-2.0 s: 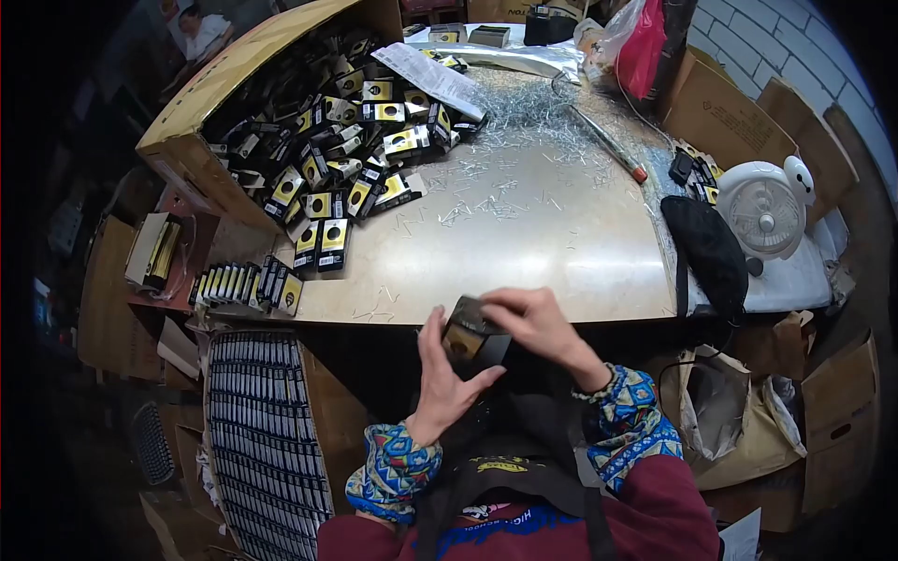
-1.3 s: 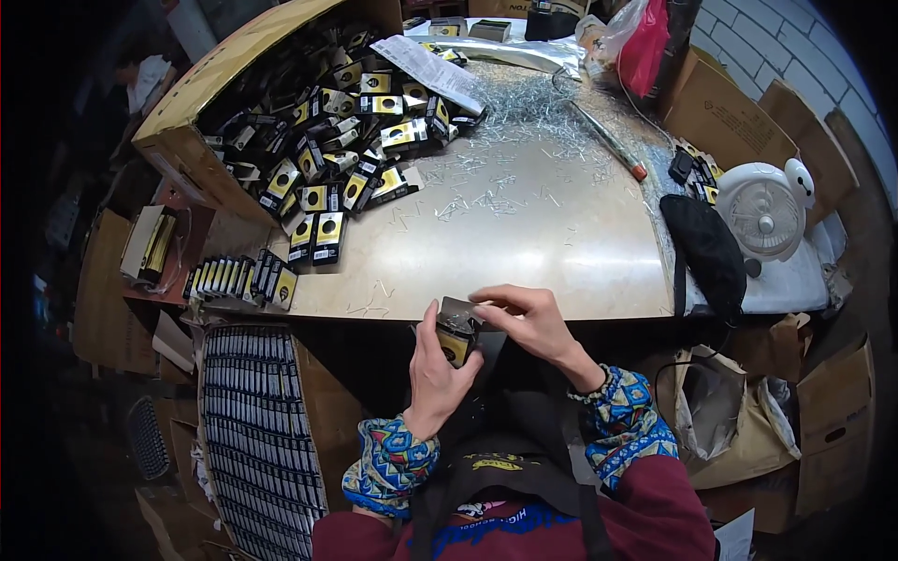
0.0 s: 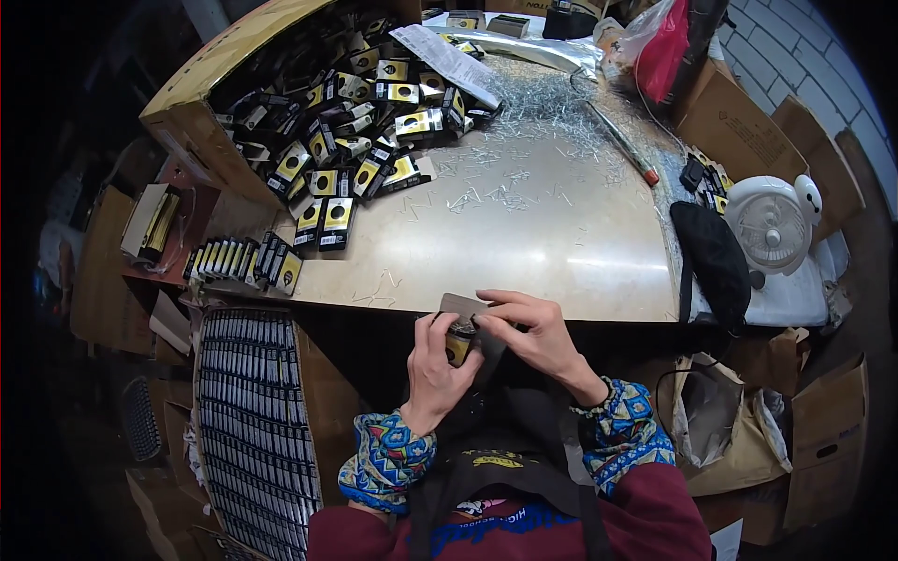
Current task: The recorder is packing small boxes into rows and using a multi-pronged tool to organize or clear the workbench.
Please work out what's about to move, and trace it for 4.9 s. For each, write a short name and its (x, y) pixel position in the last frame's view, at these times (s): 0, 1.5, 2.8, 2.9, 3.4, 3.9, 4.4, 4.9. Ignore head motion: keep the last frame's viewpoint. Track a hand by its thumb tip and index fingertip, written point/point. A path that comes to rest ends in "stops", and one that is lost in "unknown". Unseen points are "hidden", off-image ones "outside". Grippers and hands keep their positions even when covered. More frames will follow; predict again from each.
small black and yellow box: (460, 334) (481, 280) (303, 273) stops
small black and yellow box: (337, 223) (337, 223) (435, 255) (443, 260) (414, 314) (403, 366) (465, 413) (468, 404)
left hand: (474, 348)/(453, 313) (494, 291)/(473, 260) (432, 284)/(413, 236) (443, 289)/(424, 239) (401, 282)/(417, 291) (381, 349)/(390, 335) (464, 396)/(464, 387) (485, 412)/(462, 385)
right hand: (483, 326)/(477, 316) (507, 281)/(503, 260) (526, 207)/(528, 178) (514, 195)/(513, 168) (492, 208)/(494, 179) (483, 224)/(481, 199) (451, 302)/(450, 273) (485, 365)/(467, 356)

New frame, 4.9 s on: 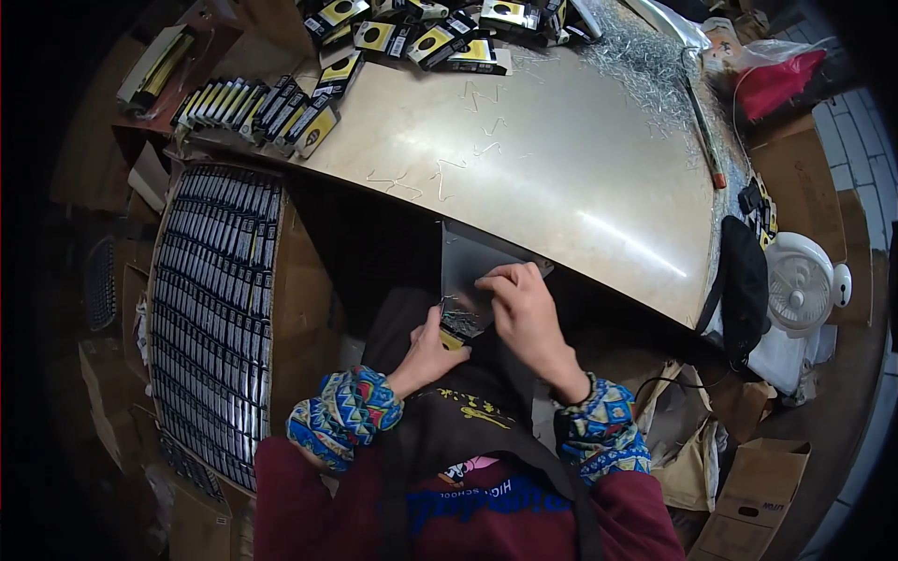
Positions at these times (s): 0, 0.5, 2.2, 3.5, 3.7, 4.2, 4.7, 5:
small black and yellow box: (453, 334) (442, 335) (465, 270) (491, 253) (493, 253) (489, 259) (486, 256) (489, 263)
left hand: (470, 348)/(452, 310) (452, 344)/(440, 304) (496, 287)/(460, 219) (498, 270)/(481, 220) (499, 270)/(480, 217) (502, 271)/(475, 215) (496, 278)/(468, 215) (500, 280)/(481, 228)
right hand: (495, 301)/(479, 285) (460, 348)/(447, 324) (487, 261)/(487, 241) (494, 263)/(503, 231) (491, 260)/(500, 226) (491, 265)/(498, 239) (510, 265)/(514, 245) (494, 269)/(497, 246)

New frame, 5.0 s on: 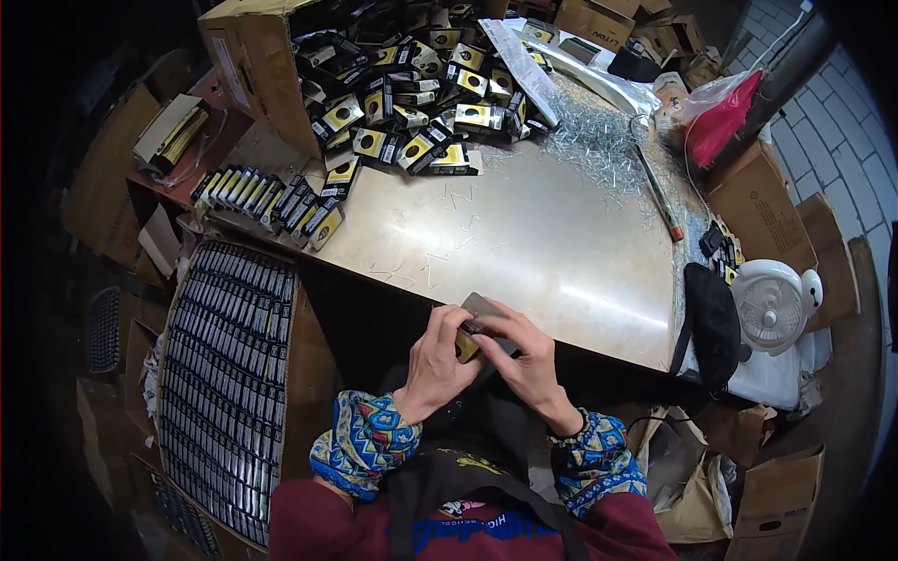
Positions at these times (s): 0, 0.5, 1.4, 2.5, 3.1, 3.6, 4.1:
small black and yellow box: (471, 334) (466, 332) (552, 288) hidden (338, 222) stops
small black and yellow box: (424, 149) (424, 149) (424, 149) (443, 145) (465, 249) (447, 248) (396, 325)
left hand: (484, 350)/(465, 307) (479, 344)/(454, 300) (507, 325)/(488, 273) (432, 173)/(421, 136) (450, 259)/(453, 241) (436, 248)/(444, 245) (378, 306)/(390, 300)
right hand: (477, 340)/(478, 321) (480, 339)/(477, 321) (565, 295)/(566, 276) (622, 209)/(634, 202) (569, 188)/(576, 178) (543, 235)/(542, 212) (521, 231)/(523, 205)

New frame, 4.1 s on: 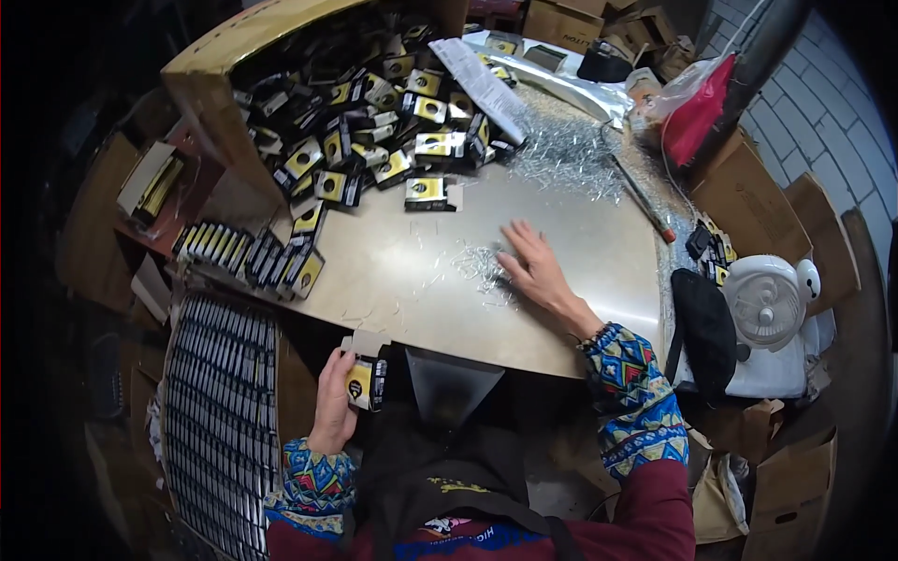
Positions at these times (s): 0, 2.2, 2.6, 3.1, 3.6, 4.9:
small black and yellow box: (366, 376) (424, 407) (437, 387) (426, 386) (428, 387) hidden
left hand: (353, 353)/(366, 346) (451, 417)/(426, 373) (459, 405)/(424, 354) (457, 391)/(425, 356) (446, 385)/(424, 360) (467, 93)/(448, 98)
right hand: (492, 260)/(493, 232) (450, 405)/(442, 389) (472, 367)/(472, 360) (449, 388)/(446, 365) (447, 384)/(448, 367) (655, 231)/(647, 226)

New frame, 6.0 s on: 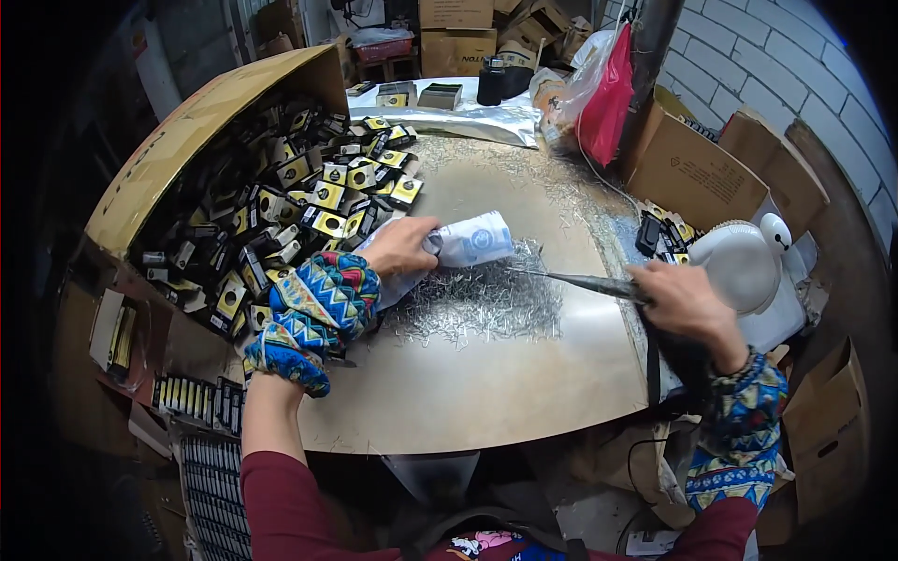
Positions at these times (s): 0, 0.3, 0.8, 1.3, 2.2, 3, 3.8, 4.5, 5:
folded white printed sheet: (442, 248) (461, 233) (446, 220) (484, 174) (414, 67) (399, 45) (375, 63) (409, 100) (424, 117)
red-tipped hand rake: (596, 285) (618, 269) (583, 309) (557, 307) (668, 102) (568, 181) (611, 98) (566, 112) (547, 119)
pile of metal clips: (477, 292) (483, 299) (488, 274) (495, 245) (493, 113) (467, 99) (447, 101) (465, 113) (472, 119)
left hand: (435, 265)/(439, 231) (456, 242)/(457, 218) (437, 232)/(437, 205) (457, 184)/(462, 161) (380, 115)/(375, 86) (405, 50)/(382, 31) (365, 71)/(346, 56) (405, 50)/(401, 27) (426, 126)/(397, 95)
right hand: (650, 301)/(635, 274) (683, 225)/(687, 202) (583, 209)/(583, 232) (600, 220)/(592, 240) (678, 67)/(674, 77) (533, 95)/(540, 117) outside/(727, 32) outside/(614, 6) (628, 69)/(612, 89)

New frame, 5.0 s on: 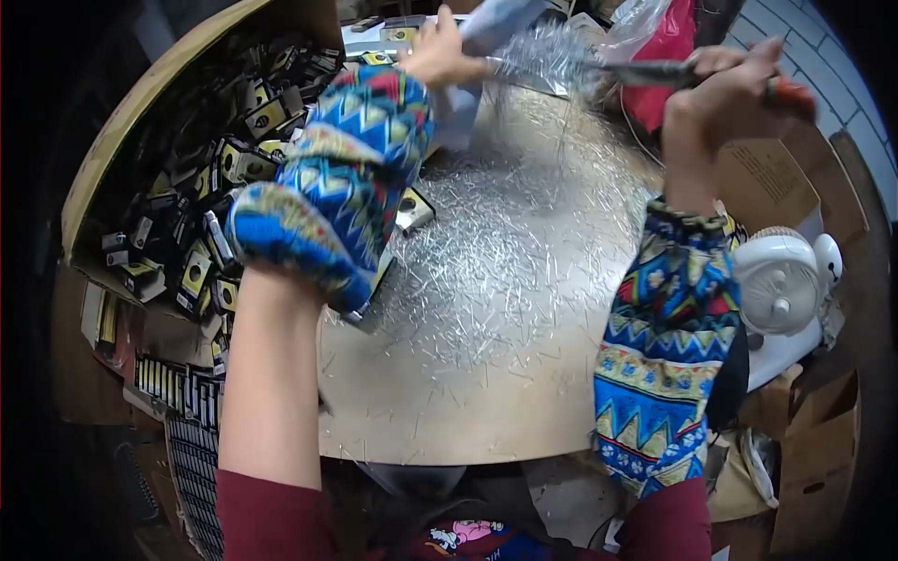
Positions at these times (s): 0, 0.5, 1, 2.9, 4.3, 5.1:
small black and yellow box: (368, 297) (368, 297) (373, 288) (429, 537) (397, 539) (395, 538)
folded white printed sheet: (477, 49) (477, 109) stops
red-tipped hand rake: (652, 73) (631, 181) (635, 196) stops
pile of metal clips: (540, 59) (545, 133) stops
left hand: (479, 61)/(445, 22) (427, 176)/(461, 161) (398, 251)/(375, 214) (435, 507)/(439, 495) (444, 519)/(395, 490) (436, 506)/(408, 487)
right hand: (767, 41)/(745, 59) (655, 172)/(640, 182) (495, 294)/(496, 270) (446, 506)/(420, 489) (443, 520)/(437, 511) (432, 517)/(426, 508)

